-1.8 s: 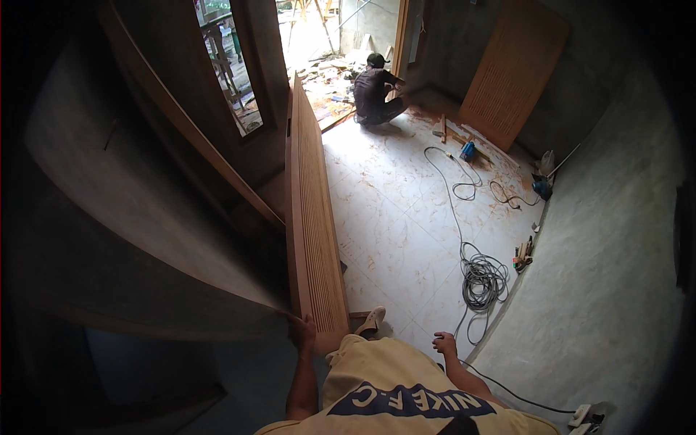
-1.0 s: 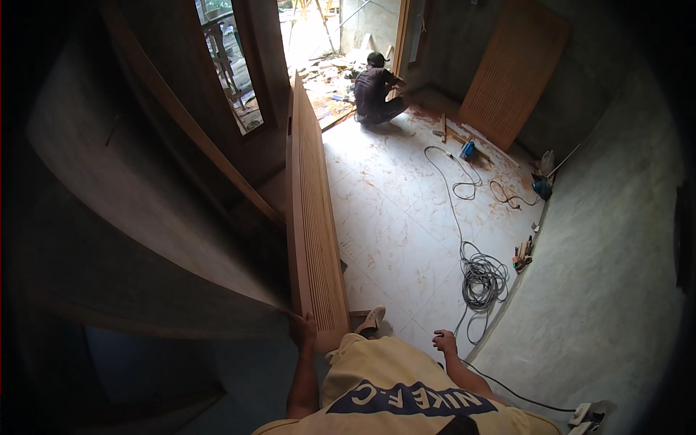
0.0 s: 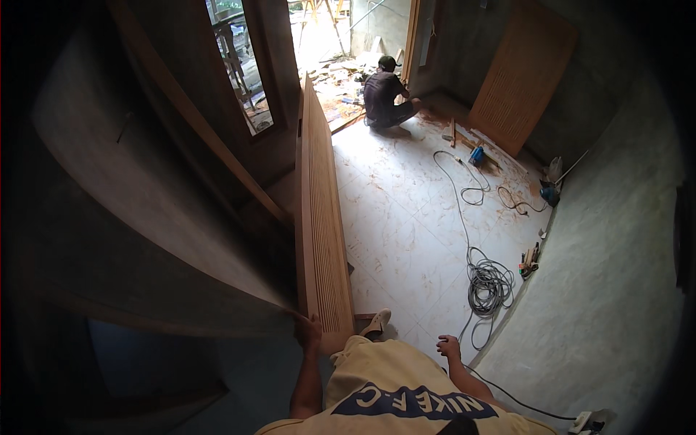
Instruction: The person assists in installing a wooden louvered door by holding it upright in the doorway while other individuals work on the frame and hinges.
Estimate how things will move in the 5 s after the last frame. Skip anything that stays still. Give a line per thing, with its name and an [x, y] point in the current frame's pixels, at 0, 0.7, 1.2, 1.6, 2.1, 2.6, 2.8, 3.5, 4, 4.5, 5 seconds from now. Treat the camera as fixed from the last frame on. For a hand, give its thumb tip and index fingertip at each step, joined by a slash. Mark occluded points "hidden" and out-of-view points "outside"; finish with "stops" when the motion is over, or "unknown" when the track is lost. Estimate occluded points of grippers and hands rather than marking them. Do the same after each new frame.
right hand: [438, 345]/[439, 337] [438, 345]/[439, 337] [437, 347]/[438, 339] [439, 345]/[440, 335] [435, 348]/[437, 338] [438, 344]/[439, 336] [438, 344]/[439, 337] [439, 344]/[441, 336] [438, 342]/[439, 335] [386, 330]/[377, 319] outside

